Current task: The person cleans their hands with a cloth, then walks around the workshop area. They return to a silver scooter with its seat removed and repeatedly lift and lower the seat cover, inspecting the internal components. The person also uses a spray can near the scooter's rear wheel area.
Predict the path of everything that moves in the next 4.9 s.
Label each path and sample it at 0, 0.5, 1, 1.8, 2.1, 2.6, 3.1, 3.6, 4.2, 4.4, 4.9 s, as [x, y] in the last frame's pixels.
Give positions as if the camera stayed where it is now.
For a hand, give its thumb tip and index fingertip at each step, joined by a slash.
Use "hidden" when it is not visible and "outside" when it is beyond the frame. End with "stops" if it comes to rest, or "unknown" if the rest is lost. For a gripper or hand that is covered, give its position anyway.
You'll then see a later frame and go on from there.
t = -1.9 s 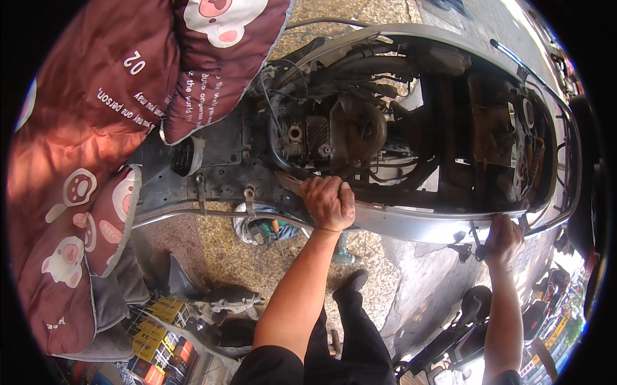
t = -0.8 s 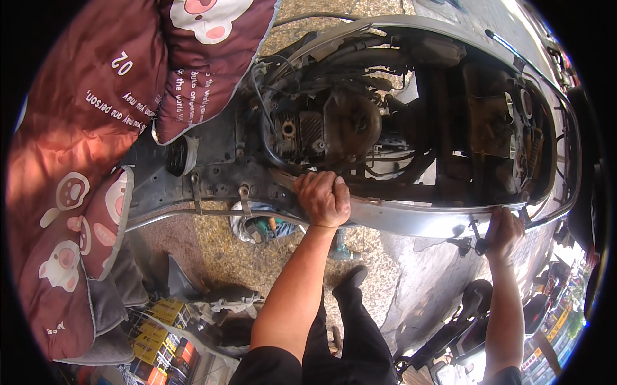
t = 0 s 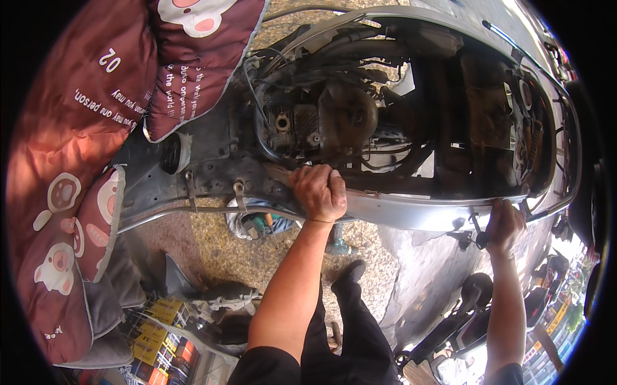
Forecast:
left hand: [336, 175]/[332, 182] [333, 176]/[329, 184] [332, 177]/[328, 184] [330, 179]/[325, 188] [330, 177]/[325, 186] [322, 169]/[318, 176] [341, 257]/[339, 253] [345, 321]/[343, 321] [337, 329]/[334, 329] [333, 332]/[331, 331] [319, 329]/[319, 327]
right hand: [498, 199]/[498, 211] [497, 201]/[497, 213] [497, 205]/[497, 211] [496, 208]/[497, 212] [496, 206]/[497, 213] [495, 196]/[498, 209] [493, 189]/[494, 191] [437, 299]/[439, 297] [420, 324]/[420, 323] stops

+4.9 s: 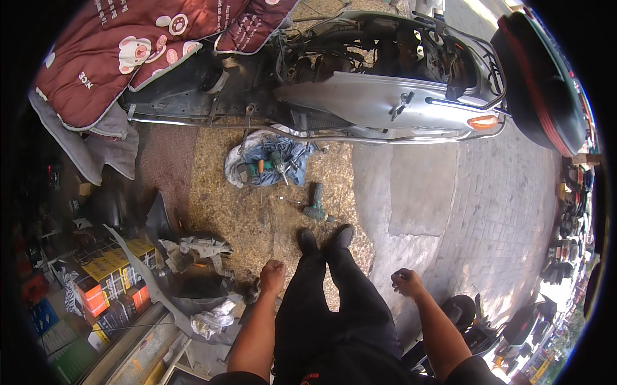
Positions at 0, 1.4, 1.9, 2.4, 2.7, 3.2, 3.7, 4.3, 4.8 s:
left hand: [280, 265]/[280, 266] [364, 248]/[361, 250] [335, 127]/[330, 133] [317, 93]/[306, 106] stops
right hand: [392, 277]/[392, 280] [463, 254]/[460, 257] unknown

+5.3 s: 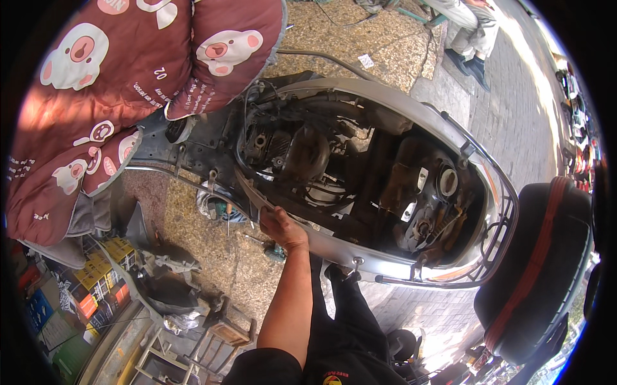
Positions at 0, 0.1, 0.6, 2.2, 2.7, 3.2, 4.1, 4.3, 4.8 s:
right hand: [555, 322]/[564, 316] [555, 324]/[564, 317] [552, 326]/[566, 316] [523, 376]/[526, 364] [389, 243]/[383, 243] [379, 199]/[372, 200] [383, 188]/[376, 191] stops

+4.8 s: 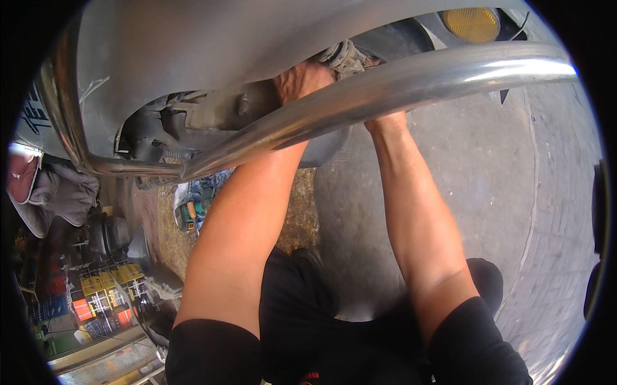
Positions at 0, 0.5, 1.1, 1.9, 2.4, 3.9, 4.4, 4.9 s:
left hand: [334, 72]/[318, 52] [326, 73]/[317, 49] [327, 65]/[302, 45] [308, 77]/[299, 81] [308, 72]/[292, 52] [373, 66]/[361, 60] [384, 87]/[359, 52] [261, 318]/[243, 291]
right hand: [366, 56]/[357, 67] [350, 54]/[345, 59] [338, 55]/[340, 58] [343, 64]/[341, 64] [358, 62]/[351, 62] [384, 80]/[388, 63] [398, 125]/[400, 119] [415, 328]/[420, 325]

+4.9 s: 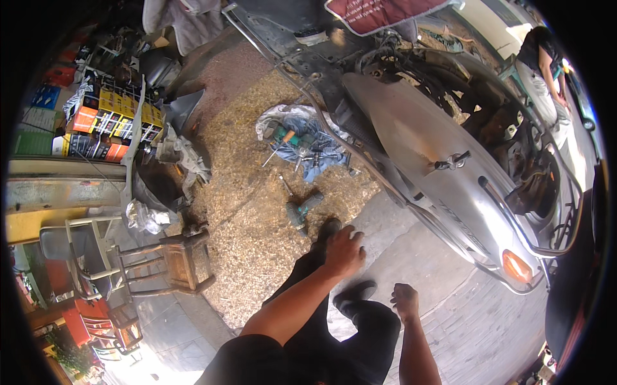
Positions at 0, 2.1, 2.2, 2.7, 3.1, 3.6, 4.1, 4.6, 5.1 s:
left hand: [361, 250]/[360, 235] [139, 67]/[140, 69] [141, 53]/[142, 55] [143, 37]/[148, 36] outside/[166, 1] outside outside outside unknown
right hand: [396, 286]/[393, 288] [148, 7]/[153, 8] outside outside outside outside outside outside outside

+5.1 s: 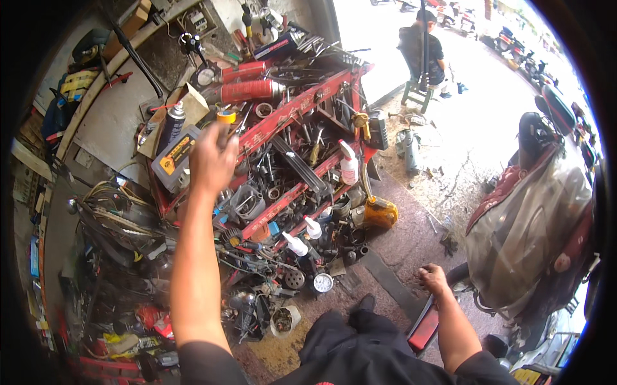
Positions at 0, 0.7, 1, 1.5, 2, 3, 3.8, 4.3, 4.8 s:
red spray can with straw: [249, 91] [259, 87] [236, 57] [292, 120] [414, 236] [425, 165] [435, 163] [441, 155] [434, 165]
left hand: [234, 140]/[227, 129] [252, 92]/[257, 80] [236, 65]/[239, 43] [308, 121]/[297, 85] [427, 208]/[428, 213] [427, 150]/[423, 157] [436, 159]/[431, 173] [443, 148]/[433, 158] [437, 160]/[434, 173]
right hand: [419, 271]/[419, 272] [423, 315]/[421, 318] [423, 301]/[424, 304] [432, 302]/[431, 305] [441, 274]/[441, 274] [462, 183]/[462, 187] [440, 180]/[440, 181] [445, 161]/[442, 165] [427, 178]/[426, 179]

